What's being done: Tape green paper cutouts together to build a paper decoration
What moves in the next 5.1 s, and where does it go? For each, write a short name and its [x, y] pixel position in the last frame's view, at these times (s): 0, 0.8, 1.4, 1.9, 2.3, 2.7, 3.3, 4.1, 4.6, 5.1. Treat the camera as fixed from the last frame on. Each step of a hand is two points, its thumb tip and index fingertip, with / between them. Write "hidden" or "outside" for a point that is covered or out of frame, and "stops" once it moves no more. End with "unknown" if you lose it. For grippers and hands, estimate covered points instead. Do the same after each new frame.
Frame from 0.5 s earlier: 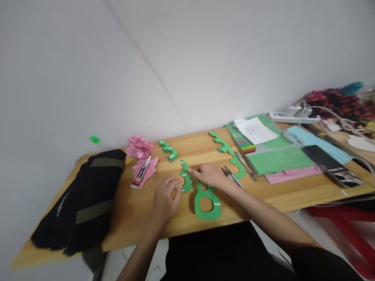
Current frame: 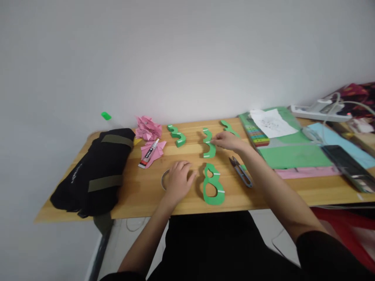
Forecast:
green figure-eight paper cutout: [213, 185] [213, 184] [212, 181] [211, 179] [209, 178] [209, 177] [209, 177] [208, 178] [210, 179] [210, 184]
thin roll of double-sided tape: [170, 180] [158, 183] [154, 180] stops
left hand: [195, 172]/[194, 166] [162, 188]/[162, 191] [224, 175]/[227, 167] [211, 186]/[216, 178] [210, 186]/[216, 178] [210, 185]/[216, 179] [210, 185]/[216, 179] [210, 186]/[217, 181] stops
right hand: [207, 141]/[209, 143] [216, 194]/[214, 185] [212, 193]/[209, 185] [219, 176]/[215, 174] [217, 176]/[214, 176] [218, 175]/[215, 176] [217, 175]/[214, 174] [215, 173]/[214, 175] [226, 163]/[229, 167] [259, 114]/[263, 113]

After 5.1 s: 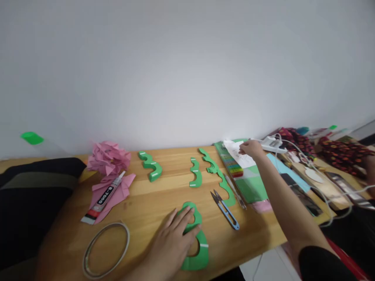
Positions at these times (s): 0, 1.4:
green figure-eight paper cutout: [194, 236] [192, 225]
left hand: [190, 236]/[202, 225] [198, 252]/[199, 222]
right hand: [232, 145]/[235, 144] [204, 246]/[200, 242]

